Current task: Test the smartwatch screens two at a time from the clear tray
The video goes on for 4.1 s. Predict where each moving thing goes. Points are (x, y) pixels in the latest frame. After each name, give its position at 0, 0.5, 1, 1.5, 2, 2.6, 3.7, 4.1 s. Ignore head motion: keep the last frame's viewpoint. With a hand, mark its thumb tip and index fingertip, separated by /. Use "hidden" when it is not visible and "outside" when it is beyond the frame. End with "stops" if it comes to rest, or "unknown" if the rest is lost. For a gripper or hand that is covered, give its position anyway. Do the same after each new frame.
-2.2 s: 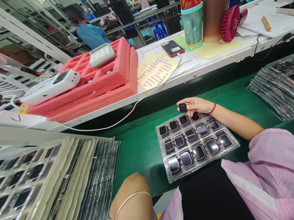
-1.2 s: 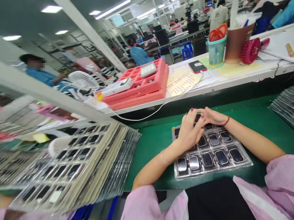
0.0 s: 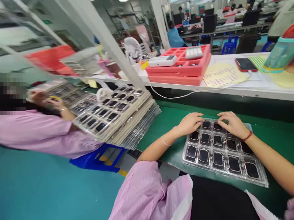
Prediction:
square black smartwatch: hidden (208, 124) (217, 116) (219, 118) (217, 118) stops
square black smartwatch: (207, 125) (216, 128) (229, 119) (226, 120) (227, 121) (228, 124) (227, 124) (228, 121)
left hand: (199, 122)/(202, 119) (210, 128)/(209, 124) (217, 115)/(219, 110) (220, 118)/(220, 112) (218, 122)/(220, 116) stops
right hand: (218, 122)/(218, 124) (217, 129)/(220, 127) (229, 117)/(227, 114) (230, 120)/(225, 115) (227, 121)/(223, 114) (225, 123)/(223, 119) (225, 123)/(222, 121) (226, 125)/(224, 116)

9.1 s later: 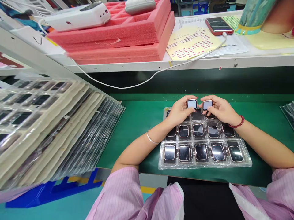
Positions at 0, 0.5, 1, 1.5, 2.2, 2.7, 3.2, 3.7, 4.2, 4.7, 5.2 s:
left hand: (196, 110)/(197, 99) (195, 110)/(197, 99) (198, 106)/(197, 103) (195, 101)/(198, 99) (196, 109)/(198, 98) (196, 108)/(197, 101) (194, 110)/(196, 99) (194, 109)/(197, 99) (194, 109)/(197, 98) (193, 110)/(197, 98) (196, 111)/(195, 95)
right hand: (204, 110)/(201, 101) (205, 110)/(201, 101) (205, 106)/(201, 103) (205, 108)/(205, 106) (205, 111)/(202, 102) (205, 109)/(202, 107) (205, 111)/(202, 102) (207, 112)/(201, 102) (207, 112)/(201, 101) (206, 111)/(201, 102) (205, 112)/(202, 97)

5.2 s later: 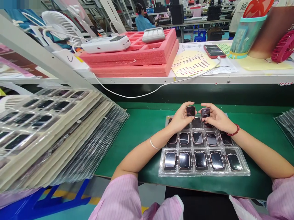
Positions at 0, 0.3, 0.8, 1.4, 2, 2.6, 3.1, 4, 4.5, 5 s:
square black smartwatch: (191, 111) (191, 109) (189, 106) (193, 112) (194, 114) (193, 114) (193, 115) (193, 114) (198, 122) (199, 168)
square black smartwatch: (205, 112) (206, 110) (210, 104) (208, 112) (207, 114) (206, 114) (208, 115) (207, 115) (209, 115) (214, 118)
left hand: (195, 119)/(194, 105) (197, 116)/(193, 104) (186, 102)/(196, 109) (195, 118)/(197, 107) (197, 118)/(199, 108) (196, 120)/(199, 110) (196, 117)/(198, 112) (194, 119)/(198, 109) (194, 131)/(207, 117) (185, 196)/(213, 143)
right hand: (203, 120)/(201, 107) (204, 115)/(202, 104) (213, 101)/(203, 108) (204, 118)/(203, 110) (204, 118)/(202, 112) (203, 119)/(202, 113) (205, 117)/(202, 113) (204, 120)/(202, 114) (205, 119)/(203, 113) (219, 112)/(205, 110)

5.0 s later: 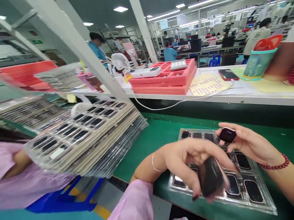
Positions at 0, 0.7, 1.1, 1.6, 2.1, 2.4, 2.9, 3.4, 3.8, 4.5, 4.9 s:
square black smartwatch: (213, 177) (213, 127) (207, 128) (203, 130) (196, 133) (207, 130) (205, 128) (206, 125) (209, 131) stops
square black smartwatch: (227, 135) (234, 138) (221, 130) (232, 134) (246, 140) (222, 131) (219, 130) (218, 126) (218, 133) stops
left hand: (201, 196)/(227, 158) (216, 133)/(214, 124) (212, 132)/(213, 126) unknown
right hand: (232, 130)/(219, 126) (237, 133)/(221, 130) (220, 131)/(215, 125) unknown

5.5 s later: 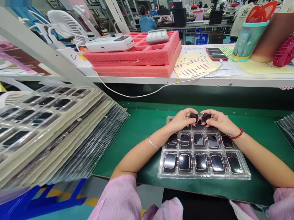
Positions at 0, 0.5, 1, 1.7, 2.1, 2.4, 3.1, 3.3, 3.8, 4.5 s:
square black smartwatch: (194, 117) (186, 124) (186, 126) stops
square black smartwatch: (206, 117) (198, 125) stops
square black smartwatch: (210, 126) (210, 126) (212, 123) (204, 110) (206, 113) stops
square black smartwatch: hidden hidden (222, 123) (213, 115) (214, 116) (213, 116) (216, 119) stops
left hand: (197, 120)/(198, 115) (191, 121)/(193, 118) (213, 124)/(215, 122) (203, 109)/(206, 104) (208, 114)/(207, 107) (202, 118)/(207, 109) (205, 116)/(208, 112) stops
right hand: (204, 121)/(201, 114) (205, 118)/(204, 120) (222, 126)/(223, 123) (215, 114)/(211, 111) (217, 117)/(211, 112) (215, 116)/(210, 109) (214, 118)/(210, 115) stops

